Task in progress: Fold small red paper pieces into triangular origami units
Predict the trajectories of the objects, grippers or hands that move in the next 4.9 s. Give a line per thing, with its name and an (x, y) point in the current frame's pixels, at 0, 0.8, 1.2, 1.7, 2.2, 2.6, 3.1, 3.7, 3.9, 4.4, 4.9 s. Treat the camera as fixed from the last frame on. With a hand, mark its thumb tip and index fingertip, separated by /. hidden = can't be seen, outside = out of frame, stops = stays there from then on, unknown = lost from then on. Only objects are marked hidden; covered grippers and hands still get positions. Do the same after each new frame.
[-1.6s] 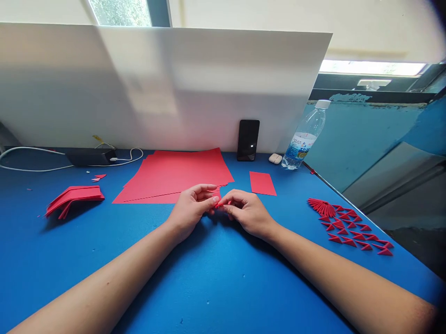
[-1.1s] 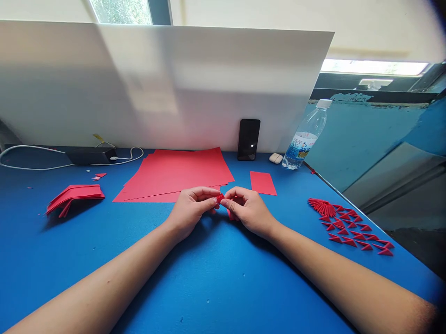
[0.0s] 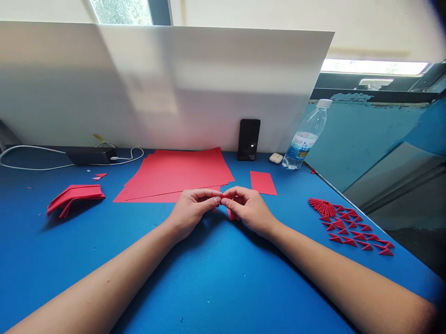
left hand: (223, 199)/(224, 197) (222, 199)/(219, 195) (227, 202)/(226, 200) (223, 199)/(223, 201) (225, 202)/(224, 204) stops
right hand: (221, 201)/(222, 200) (224, 198)/(224, 201) (224, 199)/(224, 203) (222, 200)/(224, 202) (222, 204)/(225, 207) (222, 206)/(225, 208) (224, 209)/(226, 211) stops

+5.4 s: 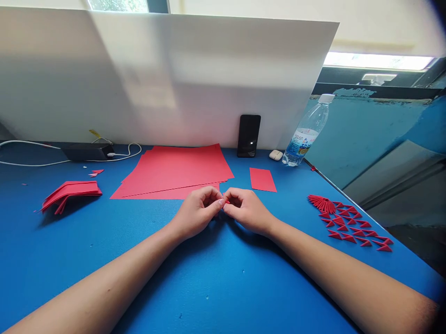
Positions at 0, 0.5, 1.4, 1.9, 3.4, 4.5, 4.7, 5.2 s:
small folded red paper piece: (225, 201) (225, 201) (221, 195) (221, 193) (222, 194) stops
left hand: (227, 201)/(224, 205) (227, 202)/(224, 205) (223, 194)/(220, 197) (222, 192)/(219, 194) (223, 196)/(221, 197) stops
right hand: (225, 206)/(225, 208) (225, 206)/(224, 209) (221, 198)/(222, 200) (222, 196)/(223, 196) (223, 196)/(225, 196) (223, 195)/(223, 196) (223, 195)/(223, 196) (223, 196)/(225, 199)

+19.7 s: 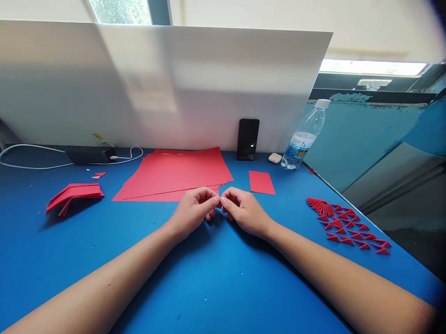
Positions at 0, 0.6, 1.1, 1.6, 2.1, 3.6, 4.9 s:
right hand: (222, 199)/(223, 206) (221, 200)/(224, 208) (222, 196)/(225, 207) (221, 198)/(220, 196) (221, 200)/(215, 199) (220, 204)/(216, 197) (220, 199)/(224, 210)

